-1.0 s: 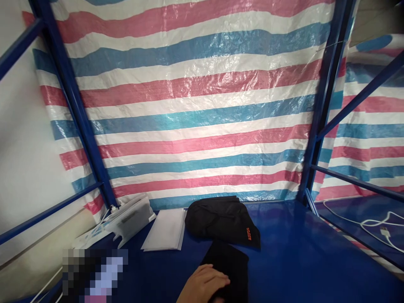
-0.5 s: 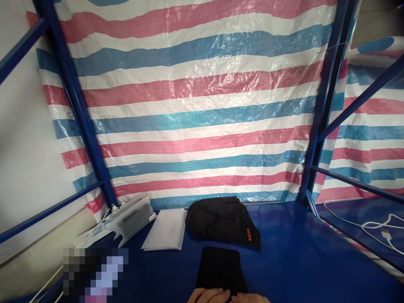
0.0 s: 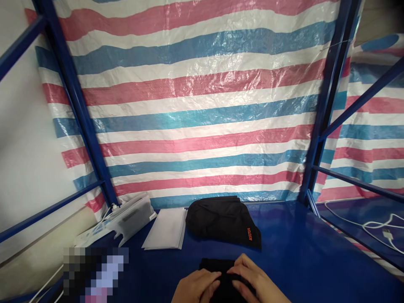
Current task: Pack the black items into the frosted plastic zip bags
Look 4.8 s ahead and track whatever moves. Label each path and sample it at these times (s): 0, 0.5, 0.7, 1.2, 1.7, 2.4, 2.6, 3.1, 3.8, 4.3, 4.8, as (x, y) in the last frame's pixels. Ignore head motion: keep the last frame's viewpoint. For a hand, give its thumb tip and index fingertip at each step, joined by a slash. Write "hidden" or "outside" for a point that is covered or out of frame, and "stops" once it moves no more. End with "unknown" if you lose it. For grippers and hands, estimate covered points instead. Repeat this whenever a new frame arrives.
black fabric item: (225, 282) (219, 273) (218, 271) (220, 209) (239, 202) (228, 221) (231, 224) (227, 217) (223, 218) stops
frosted plastic zip bag: (166, 228) (166, 228) (166, 228) (166, 228) (200, 194) (211, 206) (212, 218) (217, 221) (209, 212) (213, 223) (213, 223)
left hand: (217, 276)/(226, 275) (215, 253)/(219, 265) (215, 253)/(220, 263) (181, 220)/(177, 220) (193, 201)/(197, 198) (214, 225)/(221, 208) (225, 237)/(225, 209) (220, 236)/(217, 204) (207, 225)/(215, 208) (217, 237)/(224, 212) (218, 234)/(219, 209)
right hand: (234, 279)/(224, 277) (223, 266)/(224, 265) (218, 272)/(225, 263) (225, 213)/(224, 206) (238, 209)/(242, 208) (234, 216)/(228, 217) (232, 219)/(230, 218) (229, 222)/(228, 207) (237, 221)/(225, 209) (235, 222)/(227, 219) (230, 220)/(230, 217)

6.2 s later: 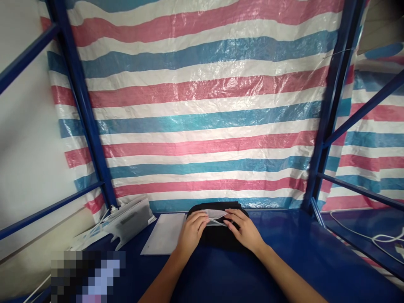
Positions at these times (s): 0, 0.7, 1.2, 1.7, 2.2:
frosted plastic zip bag: (213, 218) (207, 221) (206, 221) (212, 221) (219, 220)
left hand: (207, 220)/(212, 219) (217, 229)/(220, 224) (217, 228)/(220, 227) (213, 224)/(217, 223) (203, 217)/(207, 218)
right hand: (228, 223)/(223, 218) (227, 227)/(226, 225) (227, 226)/(226, 226) (233, 223)/(231, 222) (241, 212)/(242, 206)

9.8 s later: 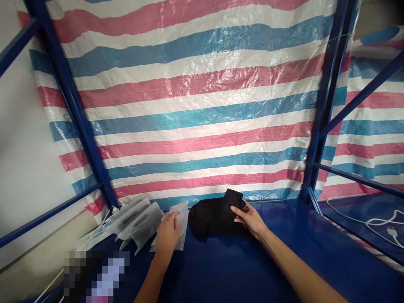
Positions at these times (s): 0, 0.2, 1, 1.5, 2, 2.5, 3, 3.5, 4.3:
black fabric item: (233, 205) (235, 202) (224, 227) (222, 215) (226, 221) (226, 218) (223, 224) (219, 223) (220, 222)
frosted plastic zip bag: (175, 221) (195, 202) (211, 202) (204, 212) (205, 220) (205, 217) (205, 225) (205, 221) (210, 227)
left hand: (175, 220)/(181, 214) (187, 212)/(195, 207) (221, 240)/(219, 210) (203, 223)/(211, 216) (207, 223)/(213, 215) (208, 227)/(212, 210) (210, 233)/(213, 213) (204, 232)/(211, 214) (217, 236)/(221, 225)
right hand: (232, 207)/(235, 206) (234, 208)/(239, 207) (235, 219)/(223, 217) (235, 218)/(226, 215) (230, 222)/(226, 217) (231, 221)/(226, 214) (224, 228)/(220, 220) (230, 228)/(220, 219) (224, 223)/(222, 221)

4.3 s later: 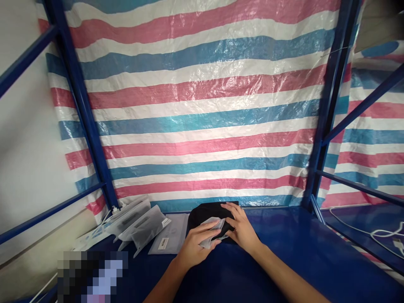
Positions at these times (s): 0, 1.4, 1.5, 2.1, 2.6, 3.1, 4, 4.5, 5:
black fabric item: (215, 214) (215, 214) (215, 214) (215, 214) (215, 214) (215, 214) (218, 221) (226, 256) (237, 274)
frosted plastic zip bag: (211, 231) (214, 219) (214, 220) (212, 218) (213, 220) (220, 219) (130, 214) stops
left hand: (217, 241)/(222, 230) (221, 237)/(227, 227) (216, 232)/(225, 225) (214, 231)/(219, 226) (216, 224)/(219, 225) (205, 219)/(207, 221) (170, 223)/(174, 216) outside/(224, 296) (200, 265)/(209, 250)
right hand: (225, 228)/(223, 226) (225, 233)/(225, 229) (224, 235)/(221, 227) (227, 227)/(224, 229) (227, 223)/(228, 223) (238, 208)/(239, 201) (230, 239)/(228, 232) outside/(257, 288) (274, 266)/(266, 260)

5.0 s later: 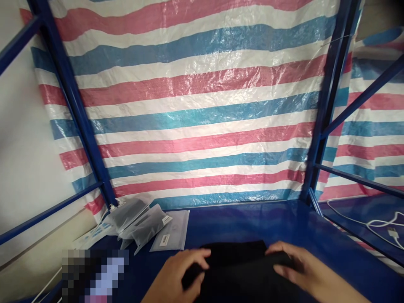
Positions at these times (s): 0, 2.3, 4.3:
black fabric item: (237, 271) hidden (228, 276)
left hand: (200, 260)/(209, 245) (198, 224)/(206, 213) (219, 273)/(227, 268)

